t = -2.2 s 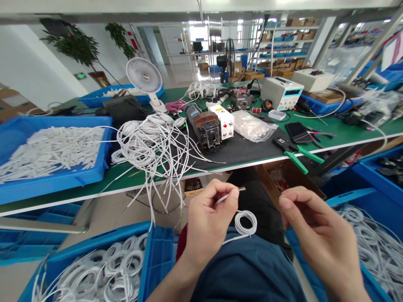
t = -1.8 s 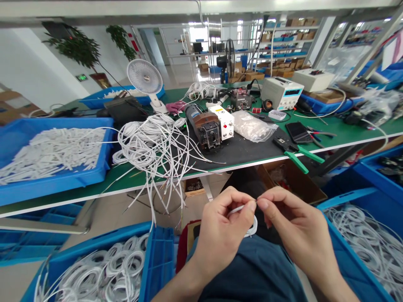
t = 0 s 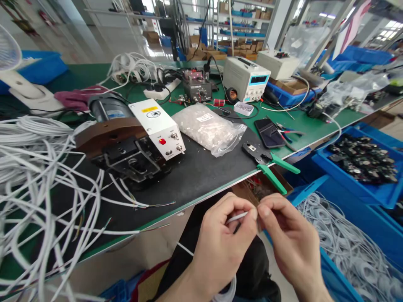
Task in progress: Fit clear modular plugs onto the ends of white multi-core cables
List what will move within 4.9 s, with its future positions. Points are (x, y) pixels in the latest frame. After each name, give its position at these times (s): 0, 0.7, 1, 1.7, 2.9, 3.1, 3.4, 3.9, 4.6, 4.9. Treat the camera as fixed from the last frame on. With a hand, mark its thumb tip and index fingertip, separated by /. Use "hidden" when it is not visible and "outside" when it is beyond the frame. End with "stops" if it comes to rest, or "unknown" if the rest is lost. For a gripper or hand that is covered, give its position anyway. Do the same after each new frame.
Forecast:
coiled white multi-core cable: (237, 217) (235, 190) (236, 189) (239, 185) (250, 178) (260, 178) (263, 180) stops
green-handled crimping tool: (266, 163) (266, 163) (266, 163) (266, 163) (284, 168) (286, 175) (286, 178) (283, 180) (284, 177) (284, 175)
left hand: (254, 208)/(257, 219) (249, 183)/(251, 191) (250, 182)/(251, 190) (254, 177)/(254, 186) (265, 173)/(264, 179) (275, 175)/(275, 180) (276, 178)/(278, 182) stops
right hand: (259, 207)/(258, 213) (253, 182)/(253, 187) (253, 181)/(253, 186) (255, 173)/(256, 184) (280, 186)/(272, 176) (287, 201)/(275, 189) (283, 200)/(277, 196) (279, 199)/(279, 200) (279, 195)/(281, 200) (279, 195)/(282, 199)

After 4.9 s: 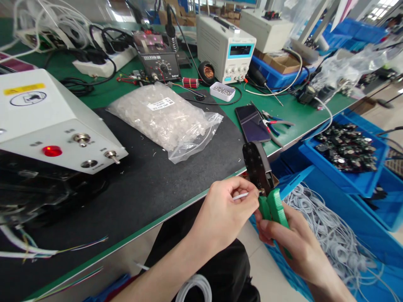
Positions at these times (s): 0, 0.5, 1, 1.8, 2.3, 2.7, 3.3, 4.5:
coiled white multi-core cable: (241, 196) (241, 196) (217, 203) (92, 268) (73, 284) (88, 280) (74, 291) outside
green-handled crimping tool: (267, 190) (267, 191) (264, 176) (247, 162) stops
clear modular plug: hidden hidden hidden hidden hidden (117, 242) (113, 255) (100, 267)
left hand: (256, 194)/(259, 201) (257, 192)/(260, 200) (237, 192)/(238, 203) (120, 232)/(135, 244) (103, 248)/(116, 264) (115, 250)/(122, 270) (105, 259)/(105, 284) (92, 272)/(110, 280)
right hand: (259, 220)/(263, 224) (258, 215)/(264, 223) (260, 194)/(275, 172) (192, 145)/(196, 143) (178, 172)/(184, 168) (110, 248)/(129, 233) (100, 269)/(125, 241) (111, 271)/(90, 274)

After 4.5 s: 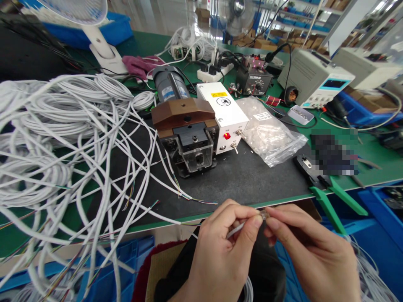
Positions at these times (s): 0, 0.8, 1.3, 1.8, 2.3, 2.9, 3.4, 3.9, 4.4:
coiled white multi-core cable: (236, 230) (236, 229) (220, 209) (219, 201) (214, 206) (206, 266) (213, 237) (212, 233) (213, 233)
clear modular plug: (264, 216) (257, 216) (222, 197) (219, 189) (213, 196) (212, 205) (207, 178) (199, 171) (199, 171)
left hand: (256, 217)/(263, 227) (255, 220)/(246, 225) (219, 206)/(217, 204) (215, 202)/(211, 203) (217, 208)/(212, 188) (213, 210)/(212, 201) (209, 229)/(210, 222) (211, 229)/(215, 235) (212, 230)/(215, 237)
right hand: (268, 222)/(264, 217) (259, 220)/(257, 214) (240, 220)/(239, 204) (216, 228)/(212, 224) (210, 233)/(206, 236) (210, 230)/(208, 231) (208, 196)/(203, 207) (201, 185)/(197, 199) (202, 184)/(198, 199)

